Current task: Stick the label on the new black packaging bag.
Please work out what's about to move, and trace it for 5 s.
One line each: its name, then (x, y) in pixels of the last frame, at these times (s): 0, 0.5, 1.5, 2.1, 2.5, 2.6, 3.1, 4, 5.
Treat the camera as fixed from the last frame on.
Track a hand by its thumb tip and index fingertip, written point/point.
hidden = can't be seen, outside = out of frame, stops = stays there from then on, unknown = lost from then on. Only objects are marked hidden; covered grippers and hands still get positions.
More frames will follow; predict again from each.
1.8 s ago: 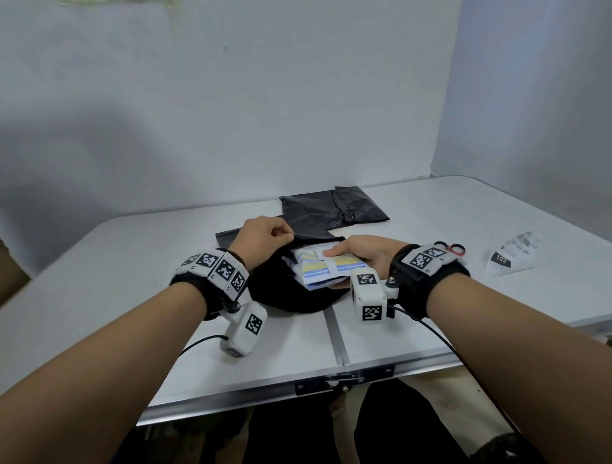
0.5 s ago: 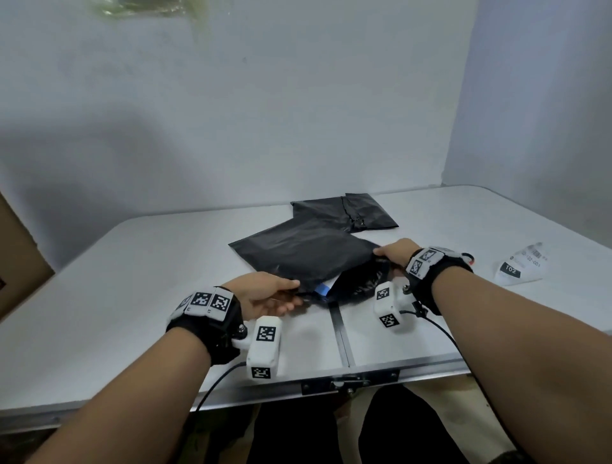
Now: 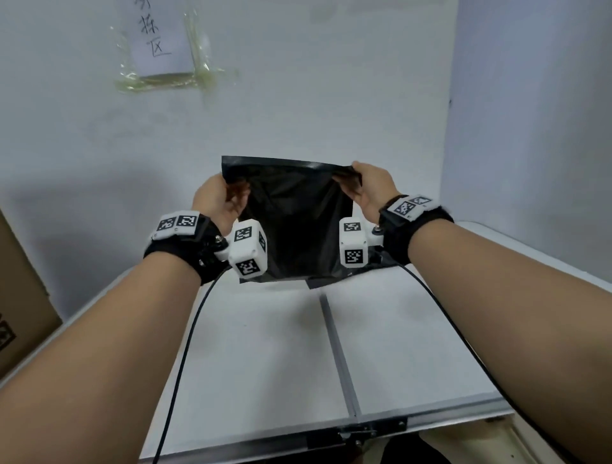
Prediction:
black mailer bag: (295, 220) (294, 245) (303, 300) (299, 289) (297, 289) (297, 289) (297, 286) (310, 295) (301, 290)
clear adhesive backing strip: hidden hidden (308, 342) hidden hidden hidden hidden (317, 341) (247, 310)
left hand: (232, 183)/(241, 180) (235, 188)/(243, 185) (249, 324)/(243, 322) (355, 321)/(356, 316) (372, 327)/(368, 319) (372, 327)/(369, 318) (371, 323)/(369, 321) (309, 326)/(310, 329) (262, 311)/(263, 317)
right hand: (353, 165)/(350, 165) (337, 167)/(338, 170) (357, 306)/(358, 314) (371, 316)/(376, 320) (378, 306)/(378, 320) (378, 307)/(378, 320) (372, 313)/(378, 321) (379, 321)/(387, 327) (328, 328)/(324, 325)

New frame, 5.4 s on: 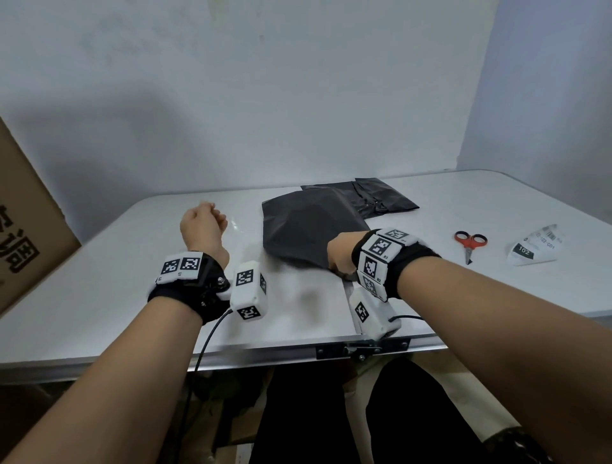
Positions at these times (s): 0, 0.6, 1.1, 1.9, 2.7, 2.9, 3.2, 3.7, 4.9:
black mailer bag: (309, 229) (327, 246) (327, 246) (327, 246) (327, 246) (327, 246) (327, 246) (327, 246) (318, 236)
clear adhesive backing strip: (232, 224) (302, 227) (347, 207) (379, 166) (379, 166) (379, 166) (379, 166) (379, 166) hidden
left hand: (208, 208)/(212, 207) (304, 200)/(315, 198) (340, 202)/(352, 199) (327, 174)/(335, 168) (335, 173)/(343, 170) (335, 173)/(344, 170) (337, 174)/(346, 171) (347, 174)/(356, 172) (259, 263)/(277, 258)
right hand: (345, 267)/(344, 268) (344, 244)/(340, 244) (357, 195)/(357, 192) (400, 176)/(392, 164) (398, 172)/(396, 169) (411, 164)/(408, 162) (432, 169)/(428, 162) (439, 166)/(432, 160) (393, 248)/(380, 252)

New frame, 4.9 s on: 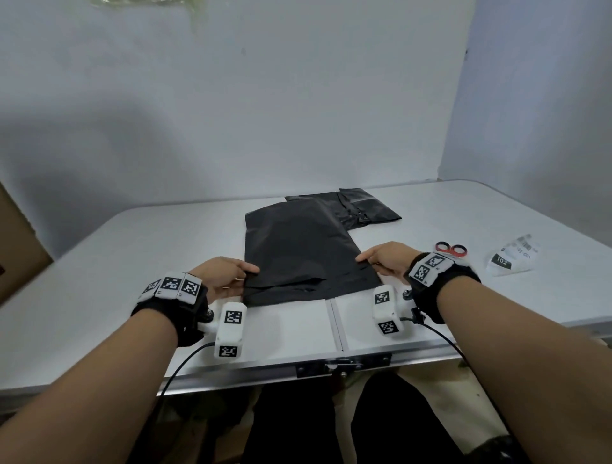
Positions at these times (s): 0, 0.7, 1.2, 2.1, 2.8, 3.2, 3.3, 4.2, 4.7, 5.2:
left hand: (240, 277)/(258, 272) (244, 278)/(251, 275) (248, 276)/(250, 277) (246, 265)/(248, 276) (246, 273)/(245, 280) (246, 276)/(243, 281) (245, 278)/(242, 282) (247, 280)/(242, 283) (246, 277)/(240, 282) (250, 246)/(247, 254)
right hand: (376, 260)/(362, 264) (373, 274)/(356, 266) (362, 260)/(370, 265) (356, 249)/(360, 256) (358, 254)/(366, 261) (359, 259)/(367, 262) (360, 260)/(367, 262) (327, 238)/(322, 242) (351, 264)/(341, 254) (350, 250)/(342, 244)

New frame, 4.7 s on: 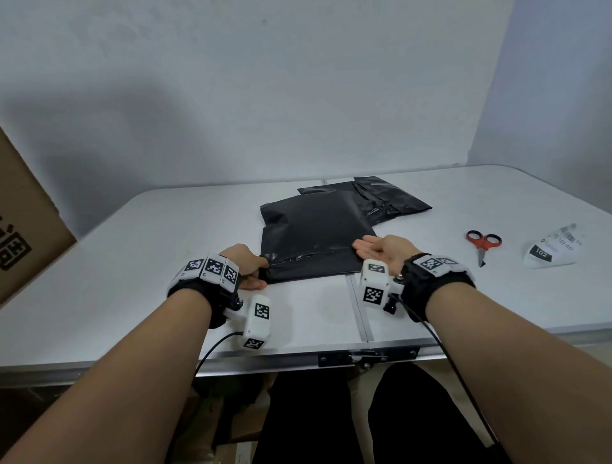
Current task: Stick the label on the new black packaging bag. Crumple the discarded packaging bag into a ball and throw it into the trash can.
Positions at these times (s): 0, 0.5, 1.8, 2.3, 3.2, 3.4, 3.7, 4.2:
black mailer bag: (314, 234) (316, 235) (318, 231) (321, 232) (344, 216) stops
left hand: (266, 262)/(260, 267) (270, 230)/(267, 238) (296, 271)/(298, 255) (292, 266)/(285, 262) (424, 208)/(432, 208) (456, 208)/(464, 208) (482, 205)/(492, 206) (489, 208)/(499, 210)
right hand: (375, 251)/(364, 240) (374, 237)/(366, 231) (340, 263)/(344, 243) (349, 267)/(360, 258) (536, 223)/(509, 209) (611, 227)/(593, 203) (605, 237)/(599, 213) (603, 231)/(593, 230)

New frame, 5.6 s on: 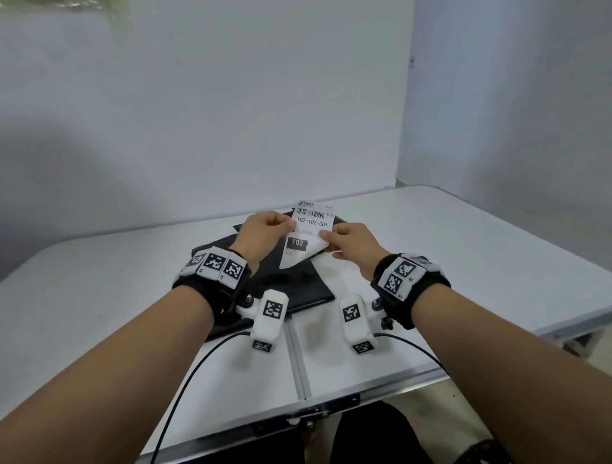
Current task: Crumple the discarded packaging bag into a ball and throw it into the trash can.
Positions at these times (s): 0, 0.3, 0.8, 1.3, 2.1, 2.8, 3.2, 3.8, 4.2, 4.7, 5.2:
black mailer bag: (282, 282) (282, 282) (234, 279) (214, 280) (220, 319) (214, 325) stops
white shipping label: (308, 232) (304, 218) (285, 240) (283, 224) (287, 232) (258, 252) (247, 256) (238, 271) (235, 281) stops
left hand: (293, 223)/(294, 223) (204, 246)/(205, 236) (201, 251)/(199, 257) (183, 245)/(189, 242) (176, 309)/(195, 283) (233, 256)/(231, 252) (227, 261)/(226, 267) (221, 276)/(229, 271) (219, 283)/(227, 278) (217, 286)/(225, 282) (214, 288)/(224, 283)
right hand: (322, 233)/(323, 237) (313, 232)/(310, 236) (293, 254)/(289, 255) (294, 240)/(292, 238) (297, 245)/(292, 242) (279, 267)/(271, 260) (267, 271)/(255, 264) (256, 286)/(251, 275) (248, 296)/(247, 277) (246, 298)/(245, 279) (247, 303)/(247, 279)

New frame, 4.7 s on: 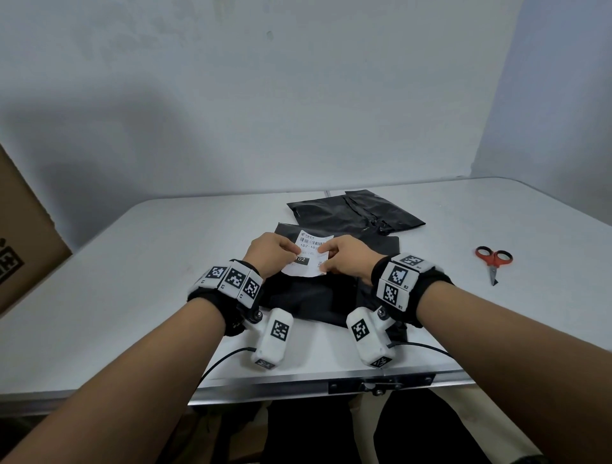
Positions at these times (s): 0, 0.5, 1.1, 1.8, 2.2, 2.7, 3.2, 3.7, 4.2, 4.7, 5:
black mailer bag: (328, 280) (328, 280) (328, 280) (328, 280) (328, 280) (328, 280) (328, 280) (328, 280) (328, 280) (325, 283) (316, 285)
left hand: (294, 253)/(301, 250) (291, 253)/(299, 251) (296, 260)/(301, 255) (298, 263)/(296, 254) (304, 252)/(315, 239) (308, 253)/(310, 243) (293, 257)/(300, 238) (302, 297)/(303, 252) (301, 298)/(304, 252) (269, 294)/(267, 270) (256, 297)/(261, 279)
right hand: (319, 268)/(317, 251) (320, 272)/(319, 250) (306, 274)/(317, 253) (306, 283)/(324, 256) (299, 304)/(311, 264) (307, 312)/(312, 262) (316, 261)/(312, 250) (328, 271)/(309, 265) (334, 285)/(320, 287) (302, 260)/(290, 261) (304, 270)/(287, 265)

